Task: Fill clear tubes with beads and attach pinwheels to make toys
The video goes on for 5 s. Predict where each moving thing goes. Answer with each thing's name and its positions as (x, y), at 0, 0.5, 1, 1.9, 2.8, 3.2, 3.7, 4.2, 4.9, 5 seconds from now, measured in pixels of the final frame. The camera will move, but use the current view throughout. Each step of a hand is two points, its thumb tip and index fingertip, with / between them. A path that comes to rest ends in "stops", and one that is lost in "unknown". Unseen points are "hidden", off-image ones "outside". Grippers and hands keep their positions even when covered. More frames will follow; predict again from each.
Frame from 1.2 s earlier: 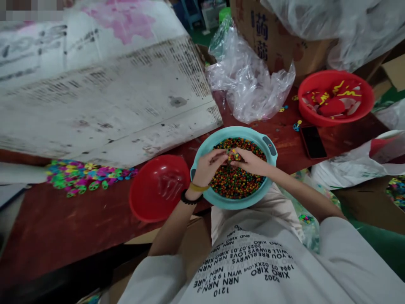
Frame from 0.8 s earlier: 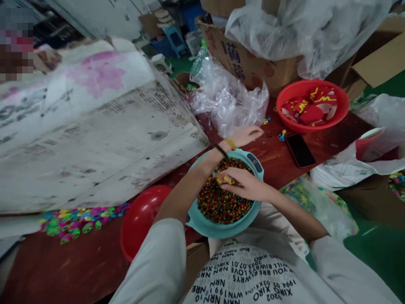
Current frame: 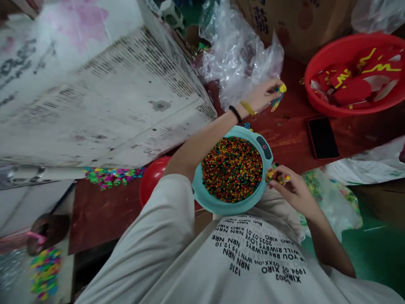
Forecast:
blue pinwheel with yellow cap: (278, 98) (215, 157) (211, 179) hidden (192, 176) (192, 179) (197, 187) (194, 207) (208, 204) (212, 181)
yellow pinwheel with blue cap: (277, 89) (222, 150) stops
clear tube filled with beads: (271, 175) (237, 173) (224, 185) (211, 219) (211, 190) (207, 200) (207, 207) (208, 215) (216, 219) (221, 198)
clear tube filled with beads: (283, 178) (245, 174) (229, 186) (220, 218) (223, 192) (220, 196) (221, 206) (223, 225) (228, 215) (232, 197)
left hand: (277, 96)/(283, 91) (215, 157)/(220, 157) (214, 183)/(215, 185) (191, 227)/(207, 230) (194, 190)/(209, 175) (202, 192)/(215, 179) (193, 199)/(214, 188) (197, 218)/(210, 210) (181, 217)/(214, 187) (209, 164)/(220, 168)
right hand: (269, 182)/(267, 176) (234, 181)/(235, 176) (224, 192)/(226, 193) (211, 232)/(215, 230) (208, 201)/(216, 199) (208, 208)/(216, 206) (207, 217)/(217, 216) (220, 222)/(206, 216) (217, 230)/(216, 222) (221, 207)/(221, 202)

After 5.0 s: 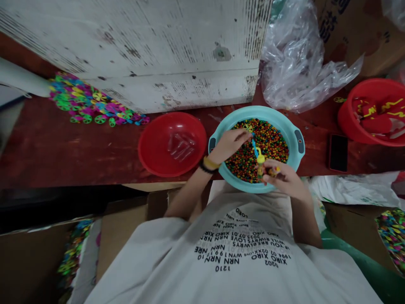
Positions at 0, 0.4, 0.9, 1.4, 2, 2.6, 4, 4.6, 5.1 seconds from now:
blue pinwheel with yellow cap: (256, 150) (272, 135) (266, 123) (256, 128) (252, 128) (255, 128) (247, 125) (231, 148) (241, 130)
yellow pinwheel with blue cap: (249, 129) (249, 128) (268, 135) (253, 142) (244, 148) (246, 141) (232, 151) (246, 174) (205, 137)
clear tube filled with beads: (261, 169) (271, 154) hidden hidden (254, 144) (257, 144) (249, 146) (247, 152) (244, 159)
clear tube filled with beads: (274, 171) (280, 156) (269, 152) (259, 151) (255, 150) (257, 150) (248, 155) (231, 160) (213, 165)
left hand: (255, 134)/(253, 143) (251, 134)/(246, 137) (277, 147)/(275, 145) (264, 153)/(263, 150) (254, 153)/(252, 147) (253, 151)/(254, 146) (250, 155)/(240, 148) (251, 185)/(246, 170) (195, 139)/(207, 142)
right hand: (261, 177)/(257, 173) (269, 159)/(268, 160) (264, 151)/(261, 146) (260, 160)/(255, 151) (257, 158)/(252, 151) (259, 156)/(255, 148) (251, 159)/(249, 145) (240, 177)/(233, 162) (246, 154)/(236, 150)

